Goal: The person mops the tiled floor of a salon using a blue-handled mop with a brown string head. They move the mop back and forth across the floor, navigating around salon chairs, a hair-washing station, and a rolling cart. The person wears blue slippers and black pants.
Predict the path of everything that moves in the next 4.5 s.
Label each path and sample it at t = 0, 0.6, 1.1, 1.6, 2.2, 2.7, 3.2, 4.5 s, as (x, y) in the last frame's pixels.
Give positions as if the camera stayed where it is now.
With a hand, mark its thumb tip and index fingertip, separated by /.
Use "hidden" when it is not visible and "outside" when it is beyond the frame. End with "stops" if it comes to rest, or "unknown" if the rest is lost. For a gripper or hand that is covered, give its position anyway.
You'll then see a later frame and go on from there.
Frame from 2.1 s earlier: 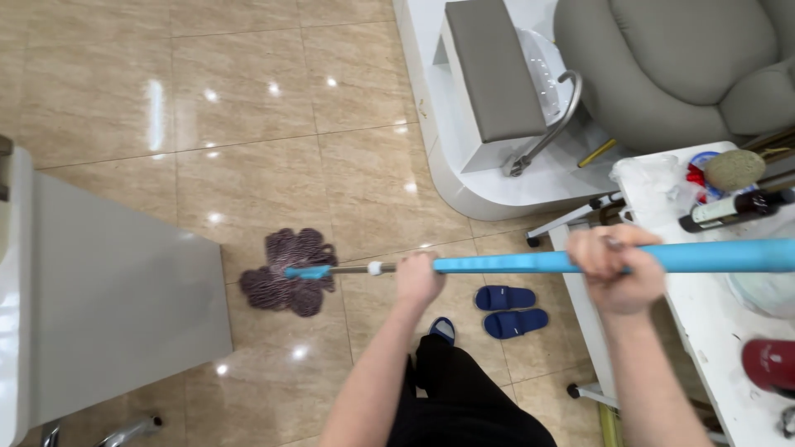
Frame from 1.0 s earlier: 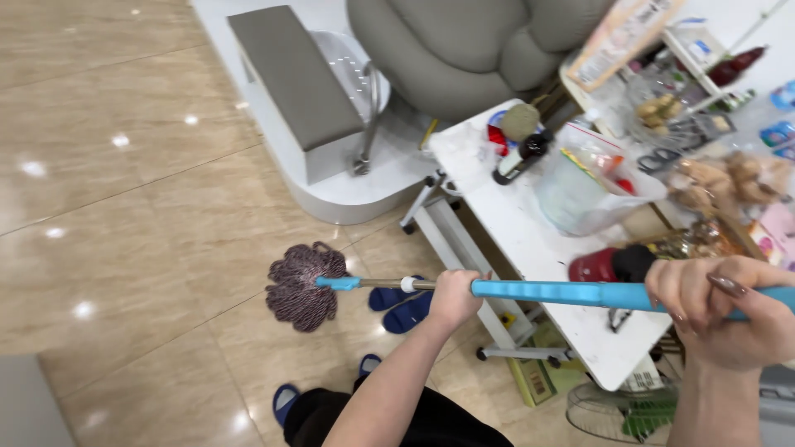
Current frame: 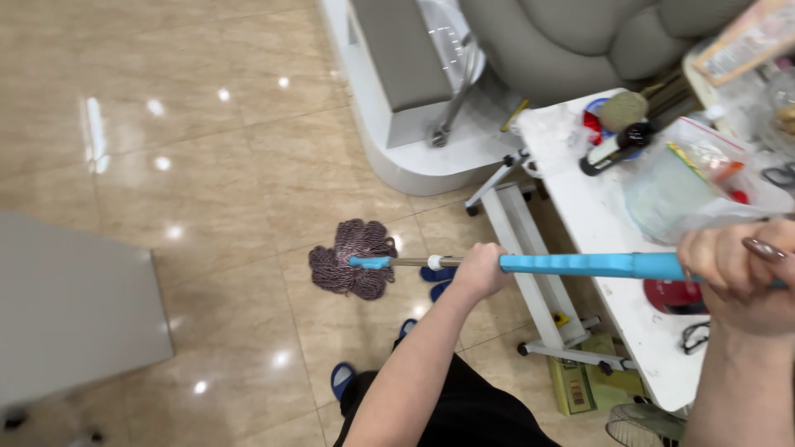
blue-handled string mop: (515, 263) (308, 342) (376, 352) (506, 363) (334, 443) outside outside outside
left hand: (494, 271)/(497, 277) (321, 329)/(323, 327) (376, 334)/(377, 334) (491, 345)/(487, 348) (340, 406)/(343, 401) outside (355, 435)/(355, 431) outside
right hand: (766, 254)/(766, 281) (402, 358)/(422, 375) (514, 378)/(531, 403) (736, 371)/(738, 386) outside outside outside outside

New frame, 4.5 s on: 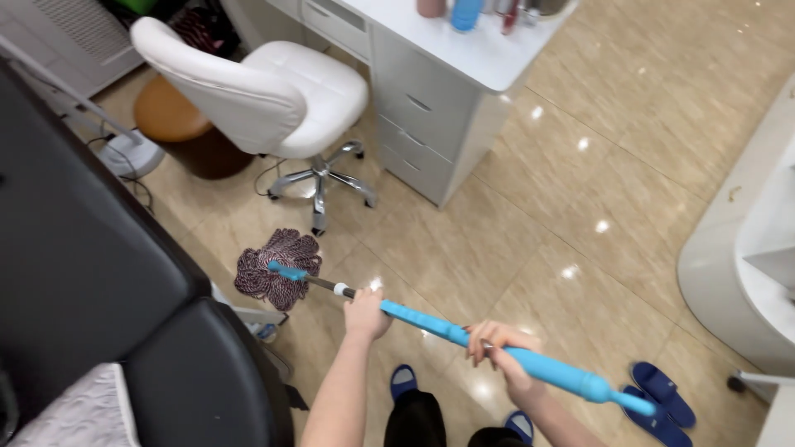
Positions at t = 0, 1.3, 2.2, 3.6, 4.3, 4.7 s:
blue-handled string mop: (395, 310) (306, 247) (265, 228) (260, 226) (359, 225) (320, 230)
left hand: (398, 305)/(383, 303) (324, 254)/(311, 254) (294, 241)/(280, 234) (277, 242)/(274, 230) (382, 240)/(361, 238) (344, 244)/(331, 239)
right hand: (492, 345)/(498, 368) (317, 251)/(326, 272) (262, 229)/(266, 243) (255, 232)/(263, 238) (385, 200)/(400, 225) (329, 212)/(331, 236)

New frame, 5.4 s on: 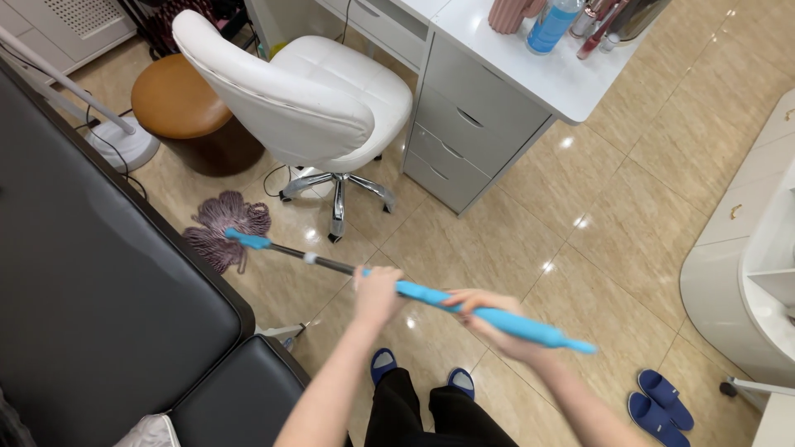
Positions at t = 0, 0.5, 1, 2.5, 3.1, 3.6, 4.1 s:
blue-handled string mop: (409, 291) (517, 317) (421, 282) (475, 305) (358, 293) (494, 338) outside
left hand: (402, 299)/(405, 285) (507, 318)/(493, 315) (411, 294)/(411, 281) (466, 309)/(456, 305) (357, 302)/(354, 290) (492, 345)/(483, 328) (692, 443)/(674, 443)
right hand: (463, 316)/(464, 326) (626, 333)/(626, 358) (475, 294)/(479, 314) (566, 320)/(563, 339) (395, 314)/(400, 324) (604, 372)/(605, 389) outside

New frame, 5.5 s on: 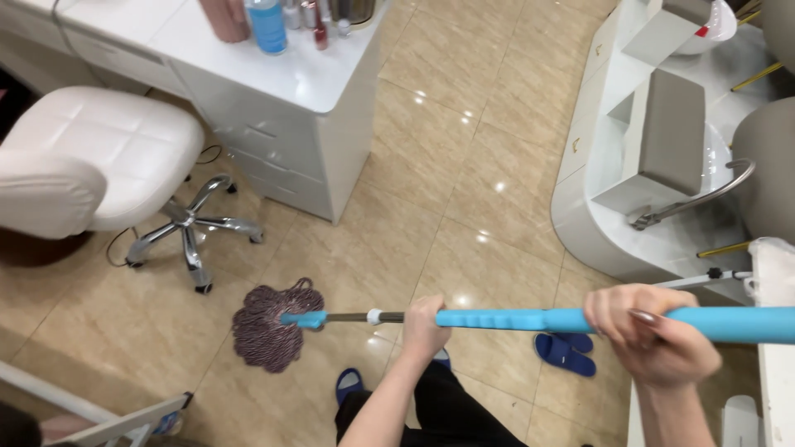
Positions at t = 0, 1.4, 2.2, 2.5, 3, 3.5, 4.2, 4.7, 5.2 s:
blue-handled string mop: (453, 319) (458, 375) (444, 386) (526, 281) (498, 313) outside (423, 398) (484, 358) outside
left hand: (439, 318)/(441, 318) (445, 354)/(448, 357) (424, 361)/(431, 367) (502, 283)/(504, 286) (477, 305)/(481, 306) outside (413, 391)/(419, 389) (467, 347)/(473, 347) outside/(393, 439)
right hand: (643, 324)/(656, 341) (624, 312)/(637, 317) (560, 299)/(560, 307) (693, 162)/(700, 179) (641, 207)/(643, 220) outside (517, 293)/(516, 302) (601, 260)/(625, 270) (458, 387)/(474, 387)

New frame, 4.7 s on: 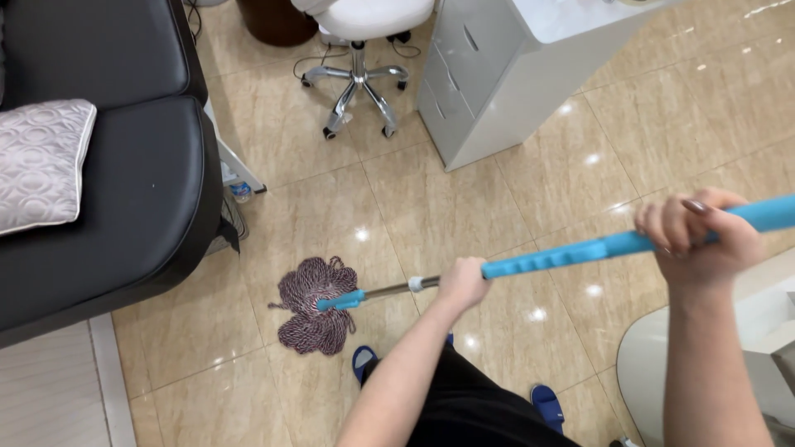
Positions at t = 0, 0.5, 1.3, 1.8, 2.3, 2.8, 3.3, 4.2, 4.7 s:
blue-handled string mop: (498, 268) (369, 287) (405, 282) (594, 247) (524, 238) (365, 278) (387, 252) (779, 220) outside
left hand: (482, 276)/(485, 283) (361, 294)/(369, 294) (398, 288)/(400, 291) (569, 255)/(570, 262) (492, 249)/(496, 253) (344, 290)/(346, 290) (367, 273)/(366, 274) (723, 239)/(708, 248) (751, 225)/(747, 231)
right hand: (693, 212)/(705, 243) (473, 238)/(483, 252) (538, 232)/(536, 236) outside (708, 198)/(709, 198) (459, 248)/(473, 261) (486, 208)/(499, 221) outside outside

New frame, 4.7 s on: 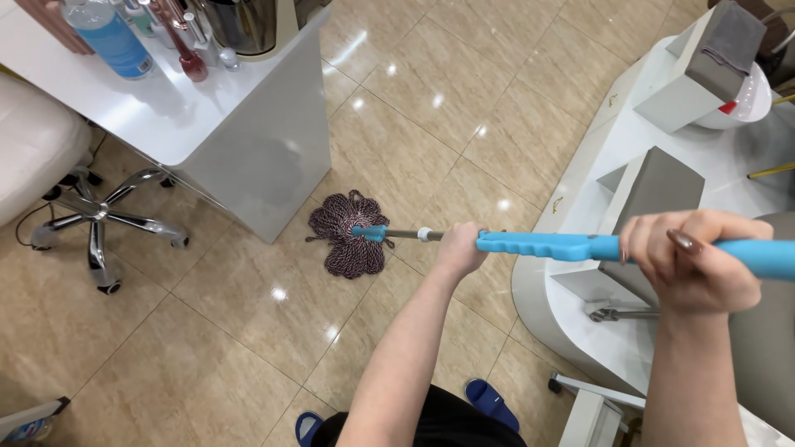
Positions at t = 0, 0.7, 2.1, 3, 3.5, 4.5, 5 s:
blue-handled string mop: (494, 242) (385, 314) (490, 293) (455, 305) (286, 424) (368, 371) (517, 272)
left hand: (480, 243)/(481, 251) (377, 314)/(384, 314) (479, 285)/(480, 292) (447, 291)/(446, 295) (303, 402)/(306, 402) (379, 349)/(381, 359) (500, 269)/(500, 277)
right hand: (684, 248)/(693, 266) (507, 252)/(510, 263) (738, 310)/(721, 341) (652, 351)/(661, 367) (358, 367)/(374, 382) (504, 307)/(501, 321) (750, 311)/(740, 334)

